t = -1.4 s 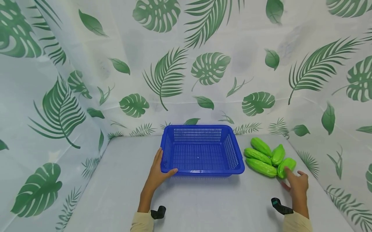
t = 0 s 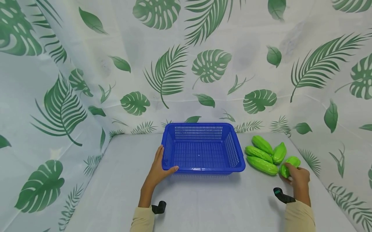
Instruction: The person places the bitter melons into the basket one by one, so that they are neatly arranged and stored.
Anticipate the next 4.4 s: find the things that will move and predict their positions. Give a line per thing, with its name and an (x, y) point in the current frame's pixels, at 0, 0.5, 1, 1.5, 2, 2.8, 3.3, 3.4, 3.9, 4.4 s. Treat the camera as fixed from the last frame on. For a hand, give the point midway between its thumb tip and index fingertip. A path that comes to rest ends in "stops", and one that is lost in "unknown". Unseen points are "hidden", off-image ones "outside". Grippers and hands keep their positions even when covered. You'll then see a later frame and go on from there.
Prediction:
green bitter melon: (290, 166) (295, 164) (283, 153) (270, 141) (252, 135) (234, 134) (220, 132) (217, 132) (204, 135) (194, 142)

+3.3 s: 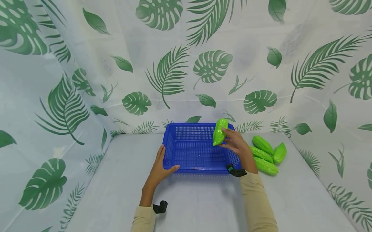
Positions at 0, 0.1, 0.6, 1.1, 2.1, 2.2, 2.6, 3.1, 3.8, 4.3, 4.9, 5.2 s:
green bitter melon: (220, 131) (218, 132) (205, 134) (195, 142) (183, 146) (182, 146) (180, 148) (178, 148) stops
right hand: (227, 128) (224, 129) (211, 132) (201, 140) (190, 143) (189, 143) (188, 144) stops

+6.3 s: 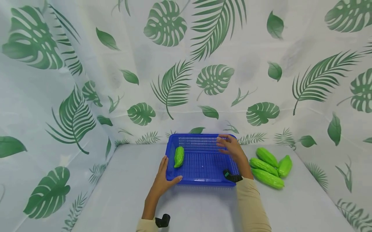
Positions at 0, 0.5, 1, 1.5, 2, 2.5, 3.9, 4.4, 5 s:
green bitter melon: (268, 179) (268, 179) (268, 179) (268, 179) (268, 177) (268, 177) (276, 171) (280, 169) (278, 165)
right hand: (224, 136) (269, 142) (300, 166) (287, 176) (278, 179) (278, 179) (288, 172) (294, 169) (292, 159)

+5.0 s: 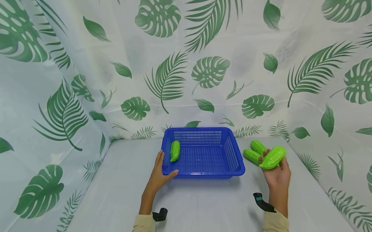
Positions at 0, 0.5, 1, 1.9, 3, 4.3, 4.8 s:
green bitter melon: (273, 158) (255, 145) (222, 135) (198, 137) (189, 144) (184, 150) (184, 150)
right hand: (286, 151) (263, 140) (232, 131) (205, 133) (197, 141) (192, 147) (191, 147)

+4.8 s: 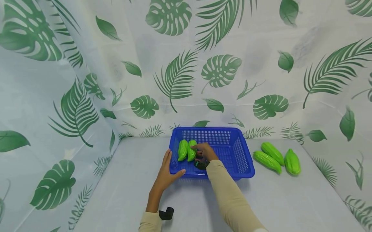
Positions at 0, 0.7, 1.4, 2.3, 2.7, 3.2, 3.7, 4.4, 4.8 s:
right hand: (199, 147) (200, 148) (200, 148) (215, 136) (250, 135) (304, 163) (303, 173) (302, 167) (303, 167)

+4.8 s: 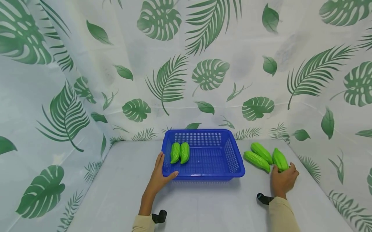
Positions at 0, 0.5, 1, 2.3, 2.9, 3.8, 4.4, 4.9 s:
green bitter melon: (280, 160) (283, 161) (289, 162) (283, 159) (264, 153) (219, 135) (200, 146) (196, 150)
right hand: (290, 165) (293, 166) (297, 166) (301, 157) (278, 144) (228, 131) (209, 142) (203, 146)

